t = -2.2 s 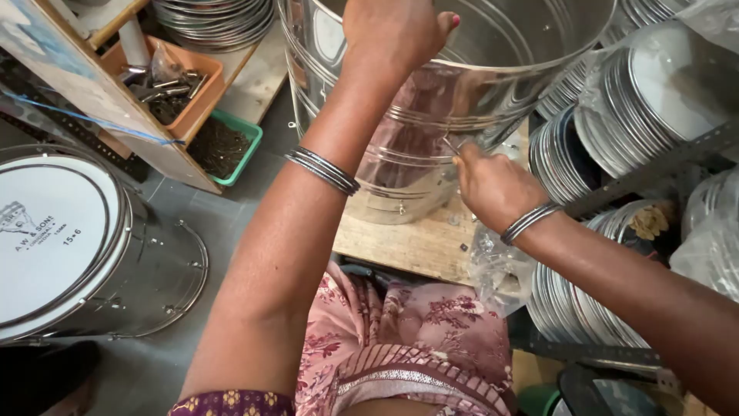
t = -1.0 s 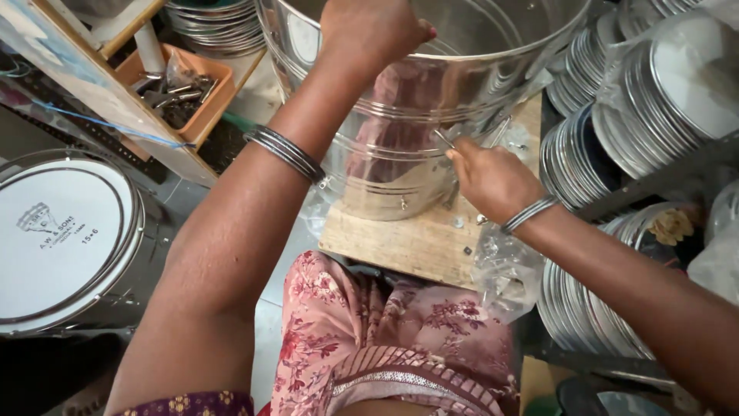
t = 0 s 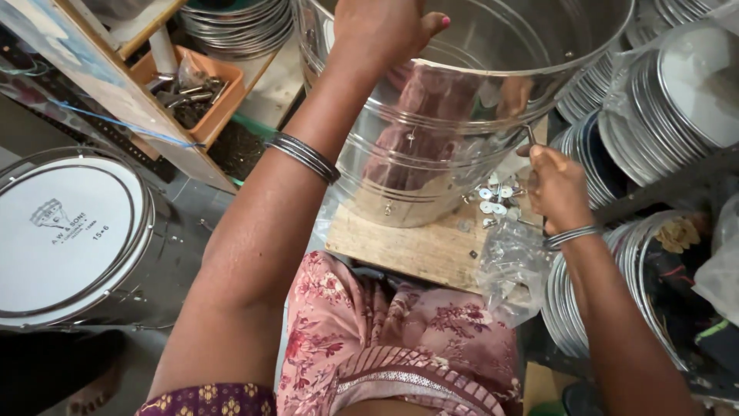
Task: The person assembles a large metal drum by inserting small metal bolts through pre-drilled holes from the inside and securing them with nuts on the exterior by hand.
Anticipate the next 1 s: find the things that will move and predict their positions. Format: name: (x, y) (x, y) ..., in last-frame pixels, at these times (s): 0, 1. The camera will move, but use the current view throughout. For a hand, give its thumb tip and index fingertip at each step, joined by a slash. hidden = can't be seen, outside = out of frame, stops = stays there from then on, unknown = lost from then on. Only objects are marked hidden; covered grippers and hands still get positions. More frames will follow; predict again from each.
small metal scissors: (533, 148) (440, 210)
left hand: (450, 23)/(412, 19) (454, 31)/(435, 11)
right hand: (535, 154)/(520, 158) (447, 197)/(427, 208)

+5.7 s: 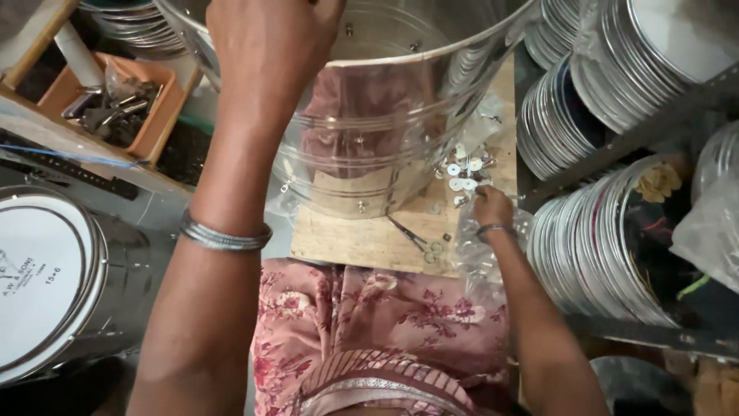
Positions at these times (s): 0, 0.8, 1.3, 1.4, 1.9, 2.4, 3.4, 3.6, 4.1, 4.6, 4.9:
large shiny steel drum shell: (358, 81) (372, 20) (364, 21) (368, 24) (400, 63) (349, 80) stops
eye bolt with washer: hidden hidden hidden hidden hidden (454, 182) (371, 248) (364, 249) (364, 246) (348, 196) (350, 153)
round metal washer: hidden hidden hidden hidden hidden hidden hidden hidden hidden (405, 216) (424, 217)
left hand: outside/(311, 6) outside/(302, 9) outside outside (254, 14)/outside (183, 28)/outside (345, 241)/(371, 227) (342, 245)/(363, 229) (351, 244)/(362, 234) (342, 213)/(343, 200) (344, 169)/(341, 161)
right hand: (479, 198)/(475, 189) (449, 177)/(450, 178) (452, 174)/(453, 173) (453, 175)/(454, 172) (455, 181)/(455, 177) (452, 189)/(455, 173) (375, 264)/(380, 236) (372, 263)/(374, 234) (365, 260)/(368, 232) (390, 233)/(396, 191) (414, 227)/(417, 199)

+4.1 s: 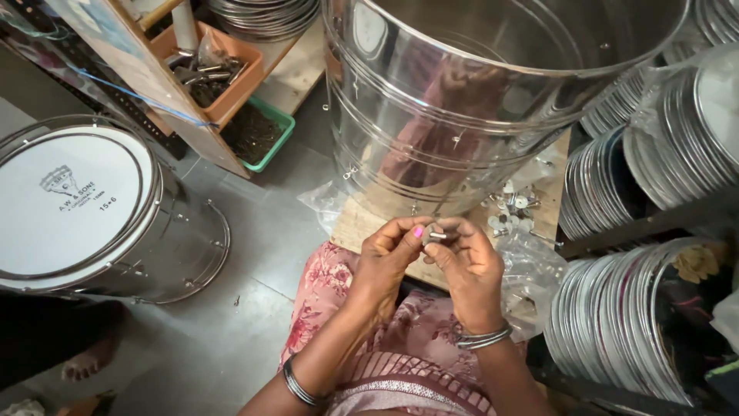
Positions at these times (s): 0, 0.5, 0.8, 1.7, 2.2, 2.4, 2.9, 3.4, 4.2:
eye bolt with washer: (432, 235) (426, 188) (438, 150) (435, 134) (439, 132) (438, 136) (431, 149) (364, 169) (366, 166)
round metal washer: hidden (475, 216) (485, 223) hidden hidden hidden (578, 31) (467, 98) hidden
left hand: (422, 230)/(430, 224) (419, 201)/(419, 191) (430, 163)/(426, 156) (439, 147)/(433, 149) (443, 146)/(441, 150) (440, 149)/(440, 156) (430, 159)/(426, 172) (360, 167)/(357, 186) (366, 172)/(373, 191)
right hand: (431, 247)/(440, 222) (459, 228)/(470, 193) (475, 230)/(481, 206) (482, 253)/(476, 250) (475, 241)/(475, 240) (534, 182)/(537, 177) (580, 42)/(583, 29) (468, 102)/(477, 84) (388, 139)/(384, 137)

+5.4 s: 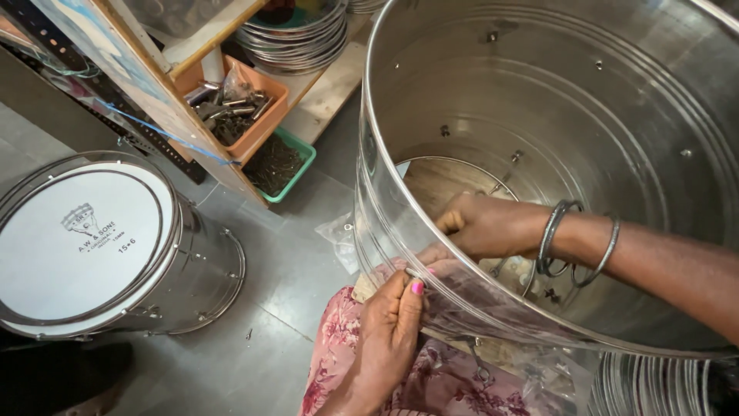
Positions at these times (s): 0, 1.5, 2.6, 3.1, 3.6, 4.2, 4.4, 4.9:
large shiny steel drum shell: (543, 173) (543, 173) (562, 244) (562, 248) (558, 230) (570, 231) (548, 227) (542, 225)
small metal scissors: (492, 357) (492, 357) (492, 357) (492, 357) (492, 357) (492, 357) (492, 357) (473, 349)
eye bolt with washer: (413, 275) (423, 273) hidden hidden (473, 332) stops
left hand: (419, 286)/(435, 266) (424, 285)/(424, 306) (536, 330)/(518, 248) (623, 308)/(524, 269) (622, 240)/(521, 208) (427, 266)/(385, 270) (388, 294)/(357, 298) (354, 325)/(332, 320)
right hand: (426, 266)/(426, 266) (676, 166)/(641, 149) (465, 415)/(460, 401) (456, 402)/(455, 389) (455, 383)/(452, 372) (417, 334)/(412, 313) (419, 349)/(415, 332) (473, 333)/(467, 336)

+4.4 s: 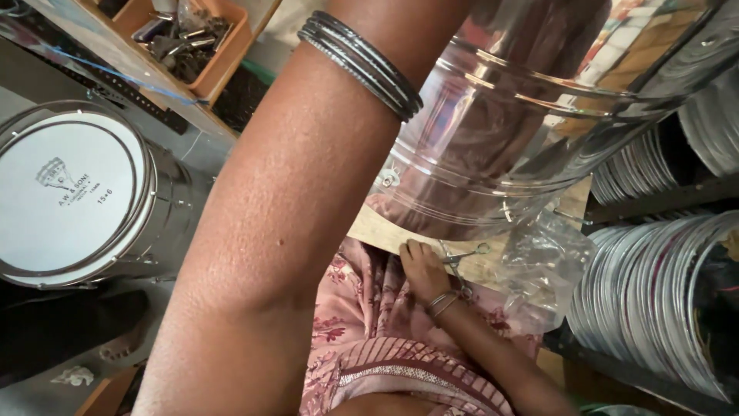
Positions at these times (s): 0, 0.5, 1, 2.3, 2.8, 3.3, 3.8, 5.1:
large shiny steel drum shell: (508, 98) (504, 98) (484, 92) (440, 43) (464, 46) (488, 68) (517, 26) (517, 26)
small metal scissors: (457, 258) (456, 254) (470, 262) (710, 314) hidden hidden hidden hidden
eye bolt with washer: (389, 177) (389, 177) (389, 177) (389, 177) (389, 177) (389, 177) (389, 177) (360, 138)
left hand: (331, 182)/(310, 196) (308, 222)/(292, 224) (327, 178)/(305, 174) (371, 118)/(328, 108) (496, 122)/(402, 97) (508, 122)/(415, 92) (294, 147)/(293, 130) (370, 147)/(386, 169)
right hand: (408, 262)/(403, 248) (463, 245)/(458, 249) (465, 269)/(466, 263) (670, 297)/(653, 301) (639, 286)/(630, 291) (603, 271)/(599, 257) (513, 292)/(503, 269) (403, 111)/(409, 97)

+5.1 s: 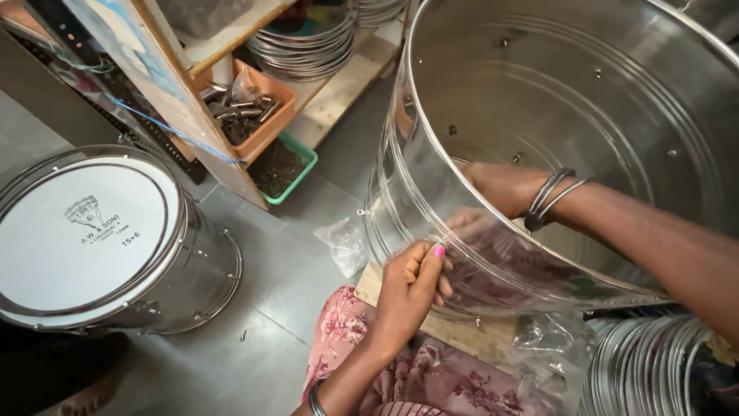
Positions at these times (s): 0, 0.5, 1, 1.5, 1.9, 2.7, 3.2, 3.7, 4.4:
right hand: (460, 219)/(462, 206) (460, 228)/(469, 220) (457, 236)/(482, 220) (455, 239)/(465, 216) (450, 247)/(455, 236) (453, 250)/(469, 238) (453, 248)/(473, 236) (457, 242)/(475, 232) (455, 231)/(464, 210)

